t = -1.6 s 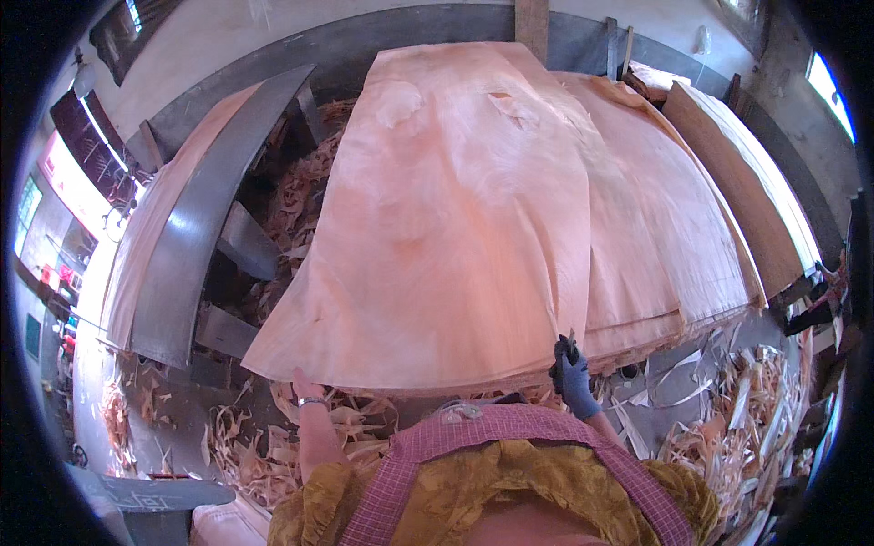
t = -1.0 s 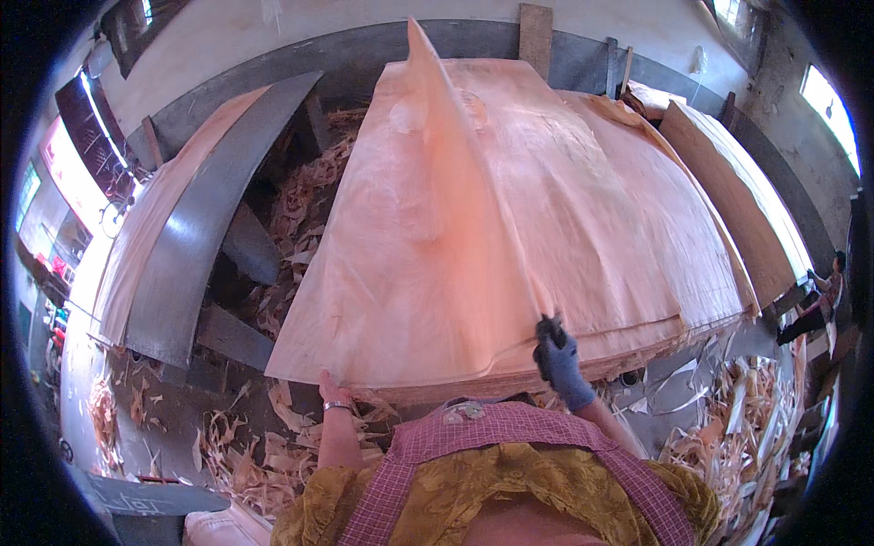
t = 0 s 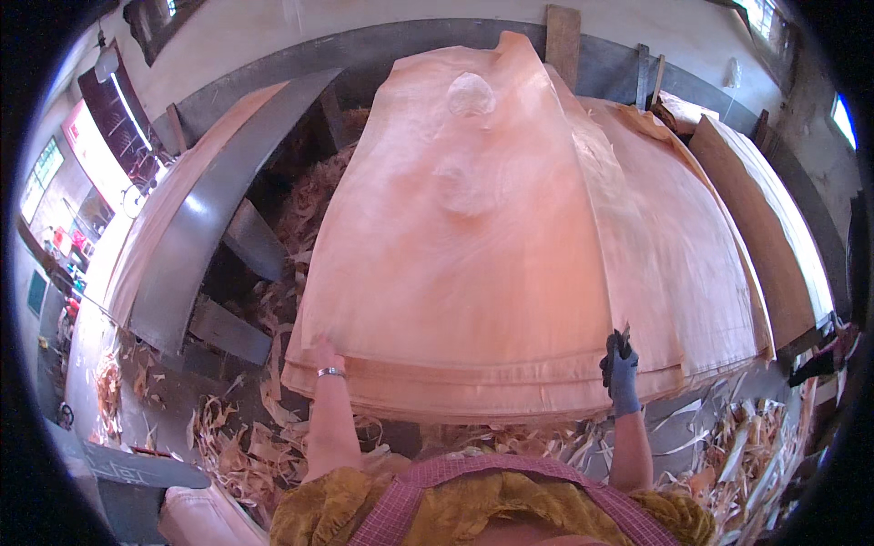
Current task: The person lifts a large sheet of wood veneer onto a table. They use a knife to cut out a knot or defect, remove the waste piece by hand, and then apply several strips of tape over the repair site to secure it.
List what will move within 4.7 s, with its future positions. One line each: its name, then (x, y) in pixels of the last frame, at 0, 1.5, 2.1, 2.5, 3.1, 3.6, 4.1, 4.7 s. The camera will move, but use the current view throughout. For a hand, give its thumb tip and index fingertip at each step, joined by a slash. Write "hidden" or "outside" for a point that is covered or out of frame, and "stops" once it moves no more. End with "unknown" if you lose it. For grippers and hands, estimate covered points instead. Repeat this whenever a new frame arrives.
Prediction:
large patched veneer sheet: (464, 218) (466, 228) (462, 265) (465, 288) (471, 300) (465, 312) (479, 249) (501, 231)
small knife: (625, 336) (613, 349) (609, 371) (600, 368) (607, 369) (594, 370) (600, 409) (664, 395)
left hand: (320, 332)/(321, 329) (342, 351)/(346, 350) (347, 368)/(351, 373) (348, 366)/(349, 374) (352, 358)/(353, 363) (343, 360)/(346, 366) (409, 370)/(390, 350) (436, 375)/(412, 349)
right hand: (612, 338)/(609, 336) (606, 349)/(613, 344) (597, 376)/(606, 362) (592, 371)/(602, 359) (594, 370)/(605, 359) (585, 370)/(596, 362) (592, 397)/(602, 399) (655, 390)/(658, 394)

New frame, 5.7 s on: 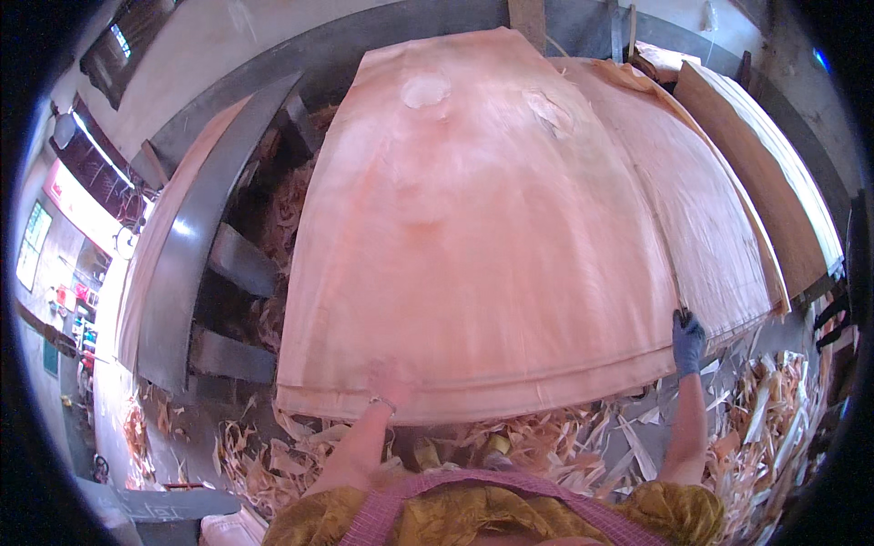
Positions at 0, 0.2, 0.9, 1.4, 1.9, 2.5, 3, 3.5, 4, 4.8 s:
long bamboo stick: (639, 184) (597, 142) (587, 110) (446, 143) (224, 255) (143, 318) (132, 326) (133, 330) (127, 322) (120, 350)
small knife: (684, 315) (655, 253) (646, 189) (536, 259) (312, 356) (179, 371) (153, 374) (141, 383) (129, 341) (106, 316)
large veneer sheet with a hole: (167, 212) (167, 212) (167, 212) (167, 212) (167, 212) (167, 212) (167, 212) (167, 212) (123, 316) (110, 305)
left hand: (419, 385)/(389, 359) (419, 381)/(391, 355) (419, 386)/(395, 360) (409, 380)/(389, 360) (285, 482)/(277, 472) (179, 455)/(184, 461) (137, 400)/(139, 402) (139, 363)/(135, 352) (127, 352)/(132, 357) (121, 365)/(125, 364)
right hand: (678, 312)/(681, 317) (650, 255)/(660, 263) (637, 186)/(647, 192) (523, 262)/(531, 275) (299, 361)/(308, 370) (173, 371)/(178, 376) (149, 374)/(153, 378) (140, 381)/(142, 385) (127, 342)/(131, 341) (105, 322)/(108, 315)

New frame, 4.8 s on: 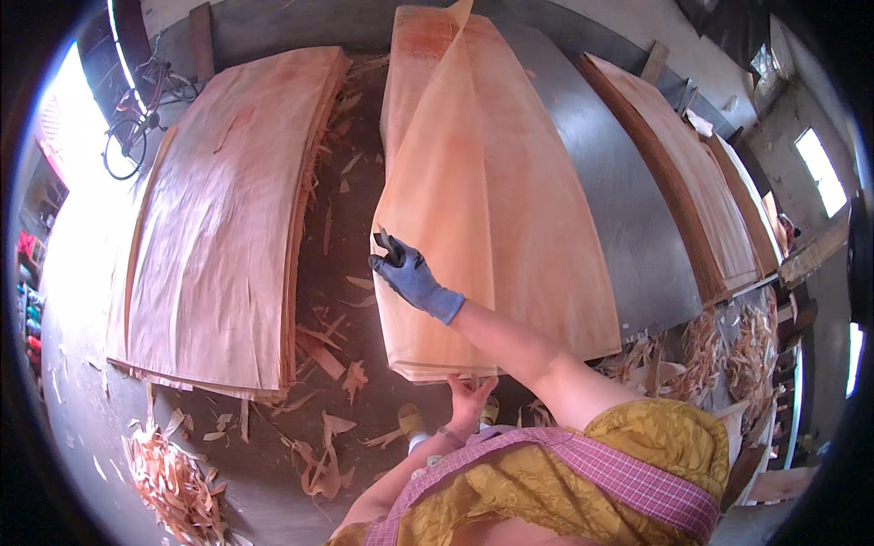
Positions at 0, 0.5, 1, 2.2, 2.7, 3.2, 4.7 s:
long bamboo stick: (531, 330) (500, 385) (628, 352) hidden (683, 302) (699, 297) (734, 221)
small knife: (386, 242) (502, 340) (645, 292) hidden hidden hidden (729, 256)
large veneer sheet with a hole: (444, 205) (422, 213) (551, 230) (616, 183) (674, 248) (662, 194) (482, 154)
left hand: (492, 378)/(470, 372) (485, 373)/(492, 378) (455, 398)/(478, 384) (547, 304)/(548, 307) (614, 312)/(604, 303) (635, 308)/(624, 301) (674, 271)/(667, 266)
right hand: (378, 261)/(381, 239) (487, 351)/(492, 355) (631, 304)/(630, 309) (686, 289)/(686, 289) (678, 310)/(676, 312) (698, 305)/(697, 307) (728, 257)/(727, 257)

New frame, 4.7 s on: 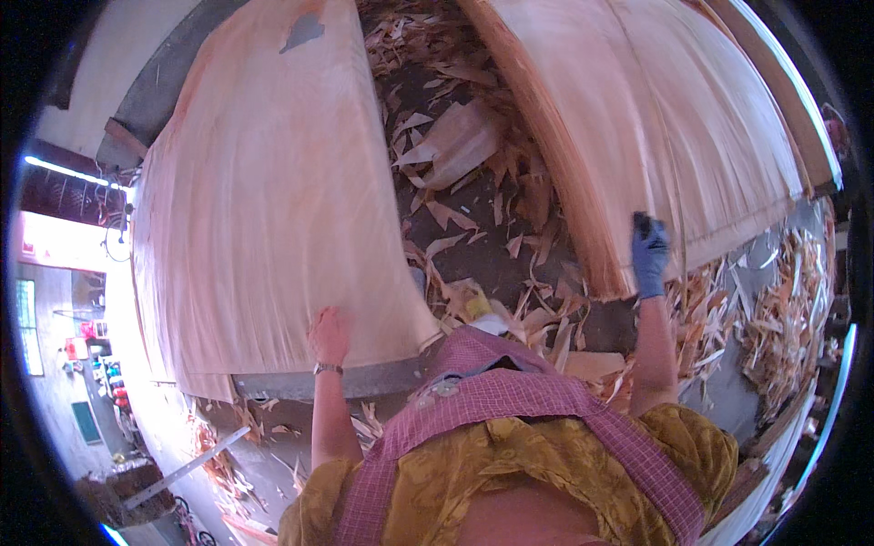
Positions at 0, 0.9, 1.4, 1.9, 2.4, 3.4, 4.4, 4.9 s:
small knife: (643, 222) (493, 164) (472, 105) (446, 44) hidden hidden (311, 53) (286, 26)
veneer patch piece: (455, 143) (455, 143) (453, 135) (437, 50) outside outside (291, 41) (292, 43)
left hand: (342, 319)/(333, 308) (325, 92)/(314, 82) (329, 70)/(307, 79) (335, 84)/(318, 79) outside (227, 2)/(230, 1) (301, 51)/(301, 59) (317, 51)/(319, 57)
right hand: (635, 225)/(638, 223) (489, 166)/(497, 162) (484, 138)/(489, 145) (431, 46)/(439, 44) outside outside outside (295, 23)/(275, 30)

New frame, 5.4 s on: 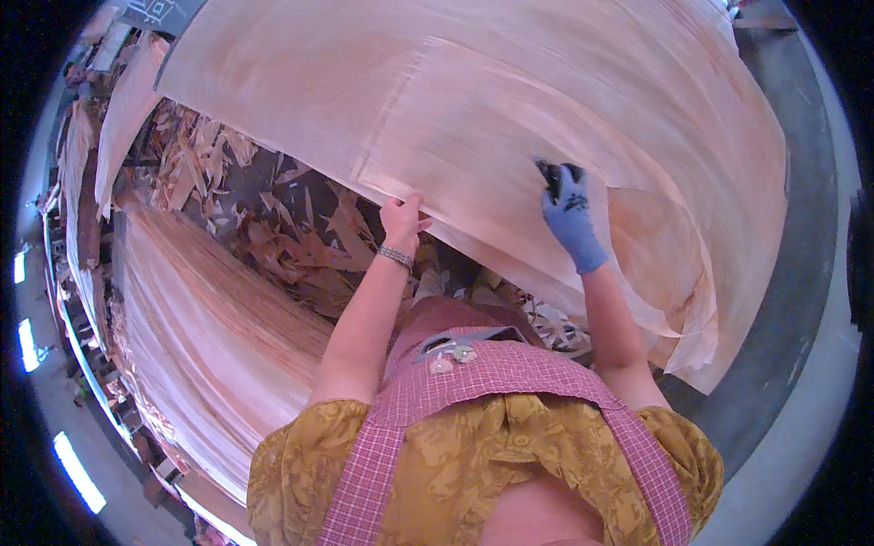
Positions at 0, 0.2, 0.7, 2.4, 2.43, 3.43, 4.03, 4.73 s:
small knife: (546, 171) (468, 150) (414, 126) (421, 109) (423, 109) (589, 151) (605, 292) (663, 167)
veneer patch piece: (505, 150) (508, 153) (517, 166) stops
left hand: (421, 190)/(419, 196) (413, 198)/(406, 207) (396, 130)/(398, 109) (453, 144)/(438, 115) (451, 139)/(433, 109) (575, 161)/(579, 132) (573, 161)/(578, 133) (576, 161)/(569, 117)
right hand: (543, 189)/(553, 165) (471, 167)/(477, 157) (415, 148)/(426, 138) (436, 106)/(433, 101) (434, 107)/(431, 102) (594, 174)/(601, 169) (606, 310)/(615, 298) (663, 180)/(669, 166)

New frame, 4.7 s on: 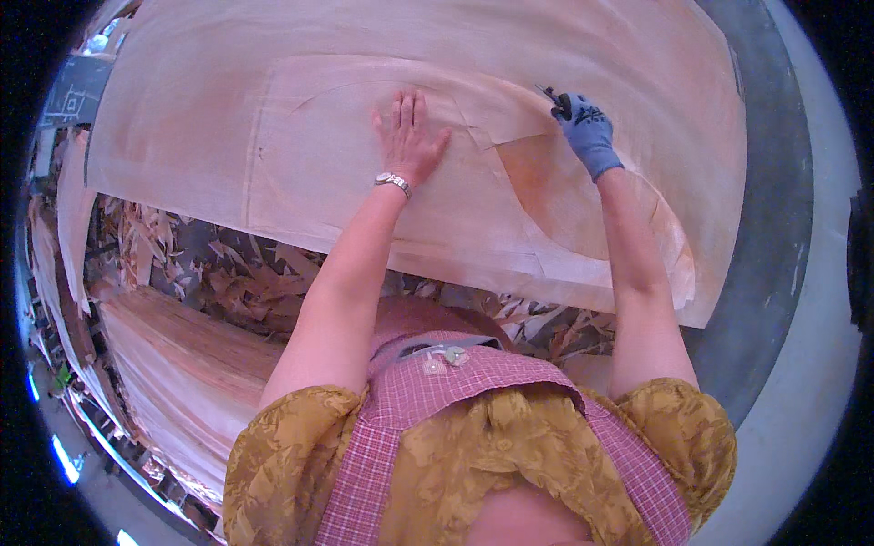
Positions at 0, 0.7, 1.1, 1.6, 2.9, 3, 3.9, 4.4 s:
small knife: (554, 100) (520, 155) (497, 190) (503, 186) (269, 170) (268, 176) hidden hidden
curved veneer offcut: hidden (349, 150) (352, 162) (251, 269) hidden hidden hidden hidden
left hand: (446, 133)/(419, 92) (438, 135)/(408, 101) (445, 143)/(435, 111) (254, 289)/(244, 278) (182, 423)/(198, 391) (179, 424)/(195, 393) (363, 336)/(354, 337) (372, 337)/(363, 339)
right hand: (559, 113)/(562, 95) (541, 364)/(537, 350) (492, 202)/(495, 206) (491, 188)/(500, 194) (275, 174)/(274, 167) (273, 181)/(271, 175) (375, 269)/(372, 260) (342, 283)/(344, 278)

